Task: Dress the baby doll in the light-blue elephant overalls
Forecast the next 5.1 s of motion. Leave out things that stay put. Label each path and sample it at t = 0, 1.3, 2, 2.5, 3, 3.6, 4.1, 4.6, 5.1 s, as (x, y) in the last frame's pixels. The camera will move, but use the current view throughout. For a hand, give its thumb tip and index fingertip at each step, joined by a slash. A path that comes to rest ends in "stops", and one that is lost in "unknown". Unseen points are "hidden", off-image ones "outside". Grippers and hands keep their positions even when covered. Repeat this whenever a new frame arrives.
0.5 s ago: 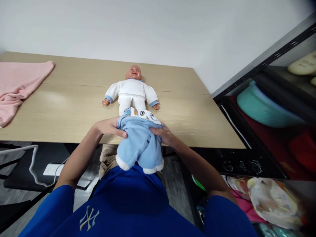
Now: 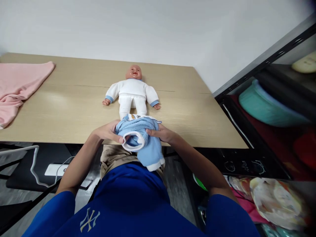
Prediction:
light-blue elephant overalls: (141, 137) (133, 135) (133, 120) (137, 119) (142, 114) (144, 111) (142, 114) (141, 113) (140, 127)
left hand: (124, 143)/(128, 136) (122, 132)/(122, 127) (122, 121)/(119, 120) (130, 109)/(129, 102) (140, 115)/(139, 110) (136, 120)/(136, 121) (139, 117)/(136, 121) (137, 119)/(138, 119) (140, 129)/(141, 125)
right hand: (144, 133)/(136, 129) (130, 134)/(129, 122) (134, 124)/(132, 116) (146, 120)/(142, 111) (148, 114)/(150, 111) (152, 110)/(150, 118) (154, 126)/(142, 124) (147, 118)/(147, 113) (145, 132)/(148, 129)

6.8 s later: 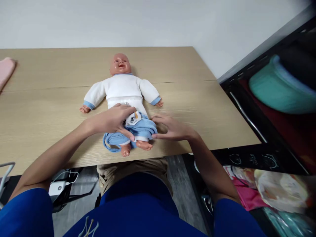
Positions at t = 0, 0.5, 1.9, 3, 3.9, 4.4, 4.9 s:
light-blue elephant overalls: (132, 130) (130, 129) (127, 112) (127, 109) (127, 110) (128, 108) (126, 107)
left hand: (138, 137)/(133, 120) (116, 132)/(119, 126) (107, 99)/(108, 103) (107, 97)/(104, 101) (107, 99)/(107, 101) (106, 96)/(105, 98) (103, 90)/(104, 95)
right hand: (150, 139)/(148, 129) (142, 118)/(143, 117) (140, 98)/(142, 101) (141, 92)/(143, 97) (143, 97)/(142, 99) (146, 90)/(144, 92) (135, 88)/(136, 89)

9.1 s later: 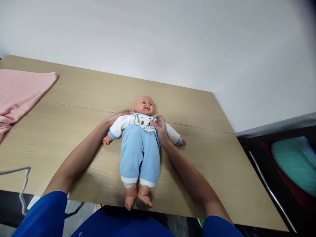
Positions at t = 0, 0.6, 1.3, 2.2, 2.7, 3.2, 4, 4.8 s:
light-blue elephant overalls: (141, 146) (138, 147) (137, 149) (137, 150) (136, 150) (136, 150) (137, 152) (139, 152)
left hand: (136, 119)/(135, 117) (126, 122)/(126, 117) (159, 126)/(156, 124) (161, 126)/(157, 126) (158, 121)/(157, 121) (150, 119)/(154, 118) (158, 124)/(157, 122) (154, 128)/(158, 123)
right hand: (149, 121)/(154, 119) (163, 133)/(163, 132) (175, 133)/(182, 126) (168, 131)/(164, 135) (163, 120)/(160, 124) (156, 115)/(152, 123) unknown

